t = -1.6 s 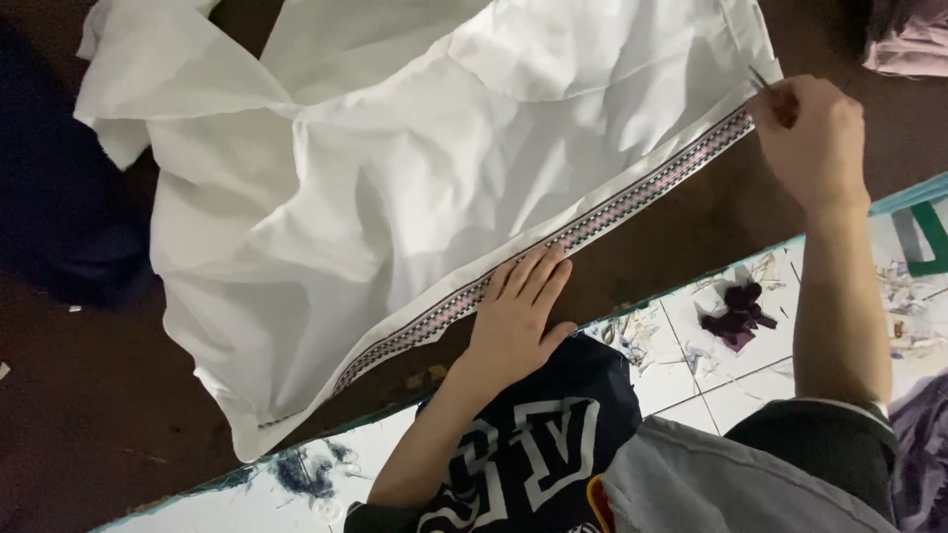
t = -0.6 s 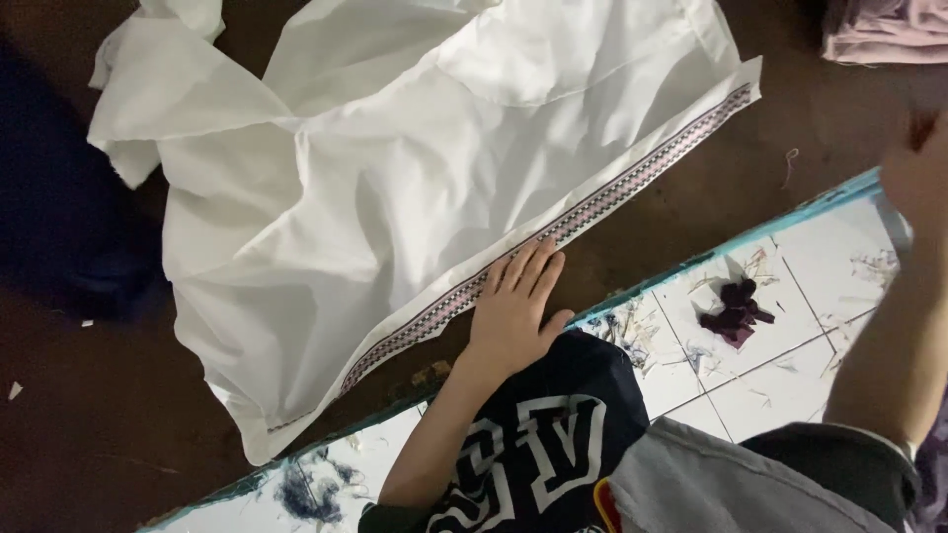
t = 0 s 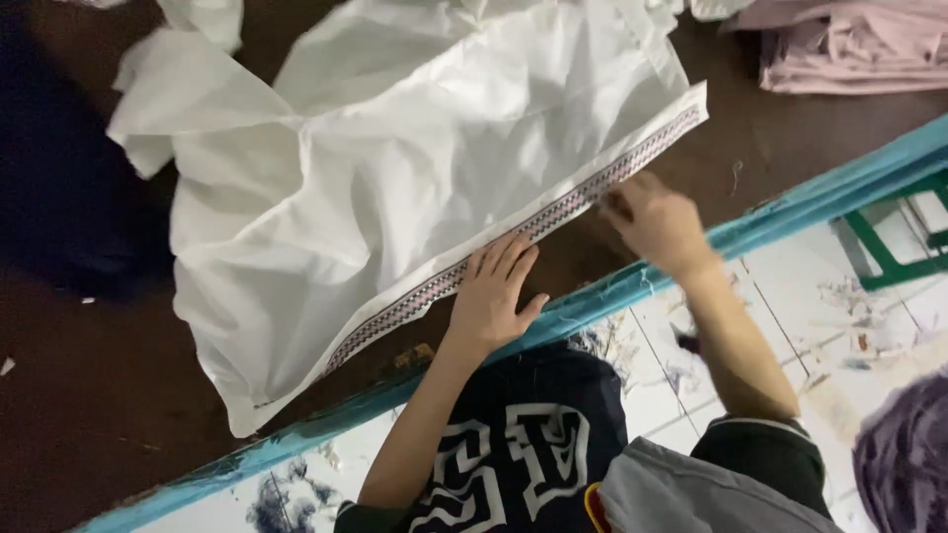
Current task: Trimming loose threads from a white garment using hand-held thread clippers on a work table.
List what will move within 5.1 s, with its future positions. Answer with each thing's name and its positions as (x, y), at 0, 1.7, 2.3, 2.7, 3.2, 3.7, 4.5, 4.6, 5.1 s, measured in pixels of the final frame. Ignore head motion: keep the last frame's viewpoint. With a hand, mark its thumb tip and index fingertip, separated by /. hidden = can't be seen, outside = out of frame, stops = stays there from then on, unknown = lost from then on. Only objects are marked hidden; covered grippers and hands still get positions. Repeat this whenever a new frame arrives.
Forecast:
white shirt with patterned trim: (400, 185) (319, 69) (431, 163) (409, 141) (429, 172) (435, 146) stops
metal thread clippers: (612, 200) hidden hidden (575, 68) (601, 104) (458, 211) (457, 204) (443, 208) (441, 250)
left hand: (547, 295)/(536, 248) outside (295, 293)/(247, 261) (272, 186)/(248, 169) (310, 247)/(286, 220) (413, 262)/(401, 265) (402, 309)/(409, 289) (401, 270)/(404, 258) (405, 257)/(398, 261)

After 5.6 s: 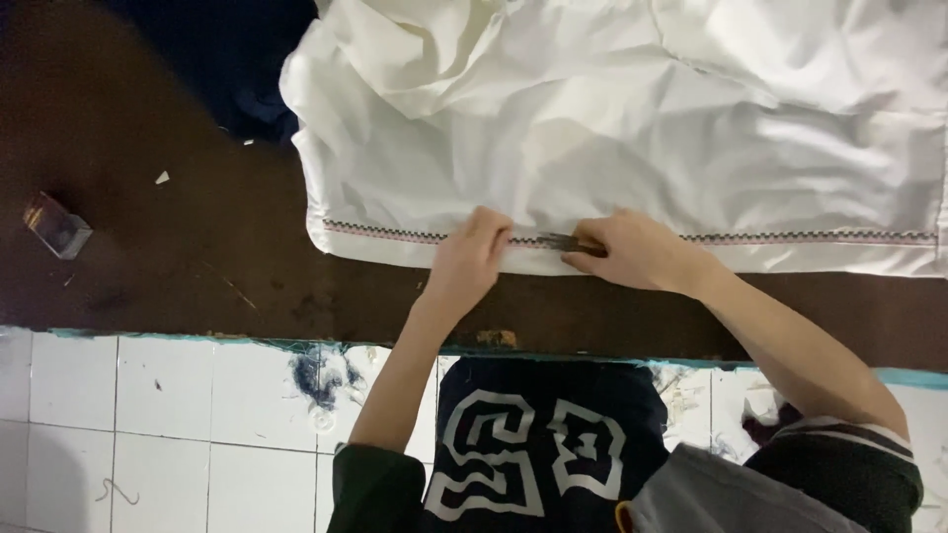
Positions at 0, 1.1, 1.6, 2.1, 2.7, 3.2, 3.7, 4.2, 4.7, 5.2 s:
metal thread clippers: (570, 244) (574, 237) (567, 246) (518, 247) (608, 179) (618, 167) (517, 171) stops
left hand: (506, 232)/(505, 234) (503, 246)/(487, 236) (472, 231)/(472, 234) (470, 237)/(473, 240) (306, 411)/(328, 391) (487, 266)/(494, 241) (492, 241)/(487, 246) (426, 242)/(430, 246) (487, 243)/(486, 234) (416, 245)/(419, 245)
right hand: (570, 257)/(583, 249) (576, 255)/(581, 248) (567, 268)/(580, 245) (518, 269)/(538, 248) (596, 192)/(602, 187) (605, 178)/(615, 152) (526, 190)/(524, 149) (530, 185)/(532, 155) (541, 199)/(531, 153) (538, 190)/(533, 154)

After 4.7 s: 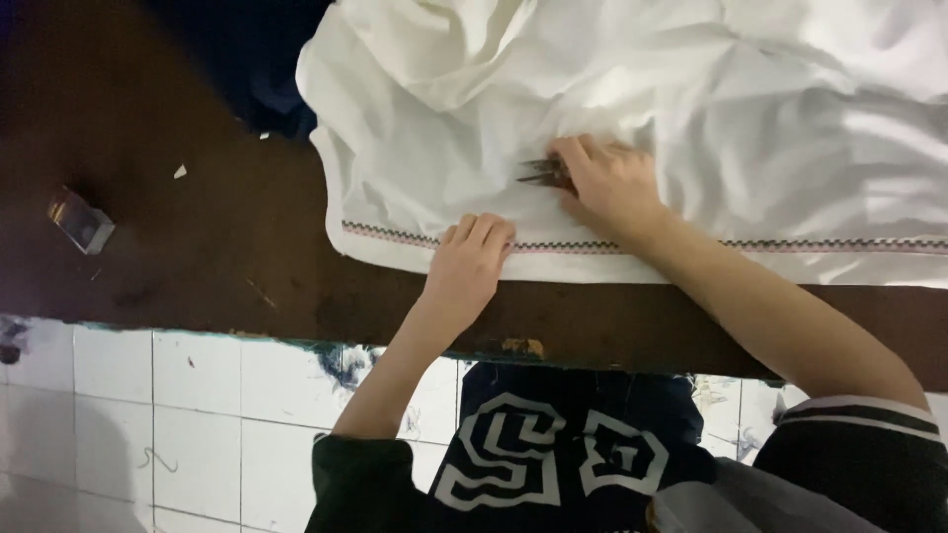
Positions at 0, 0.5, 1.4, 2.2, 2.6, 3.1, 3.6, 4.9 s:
metal thread clippers: (547, 172) (546, 174) (550, 171) (551, 170) (556, 166) (561, 164) (552, 166) (508, 286)
left hand: (509, 247)/(509, 237) (434, 250)/(437, 251) (485, 241)/(480, 247) (487, 243)/(481, 241) (400, 225)/(404, 232) (257, 401)/(240, 389) (365, 227)/(332, 226) (452, 273)/(466, 311)
right hand: (567, 197)/(558, 148) (565, 189)/(561, 151) (564, 177)/(562, 153) (564, 179)/(562, 151) (567, 175)/(567, 148) (574, 186)/(569, 143) (563, 178)/(562, 145) (517, 291)/(518, 274)

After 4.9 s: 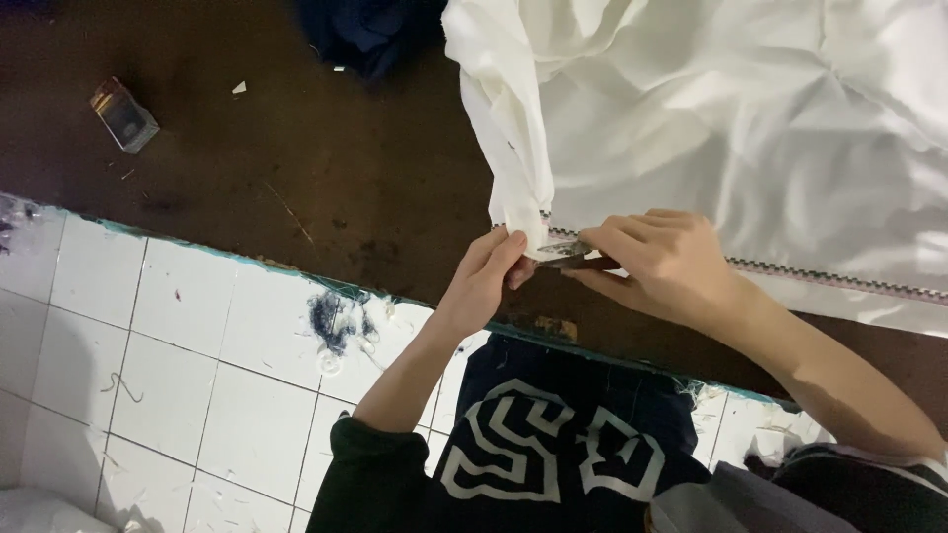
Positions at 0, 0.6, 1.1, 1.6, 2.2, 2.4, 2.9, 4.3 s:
white shirt with patterned trim: (711, 126) (712, 126) (691, 123) (745, 124) stops
metal thread clippers: (572, 256) (576, 256) (648, 241) outside outside outside outside outside
left hand: (520, 232)/(525, 273) (517, 227)/(517, 269) (419, 215)/(423, 236) (331, 193)/(327, 196) (382, 168)/(358, 124) (362, 162)/(340, 118) (329, 143)/(315, 105) (327, 144)/(319, 109)
right hand: (579, 263)/(586, 246) (588, 261)/(593, 253) (644, 256)/(658, 236) outside outside outside outside outside

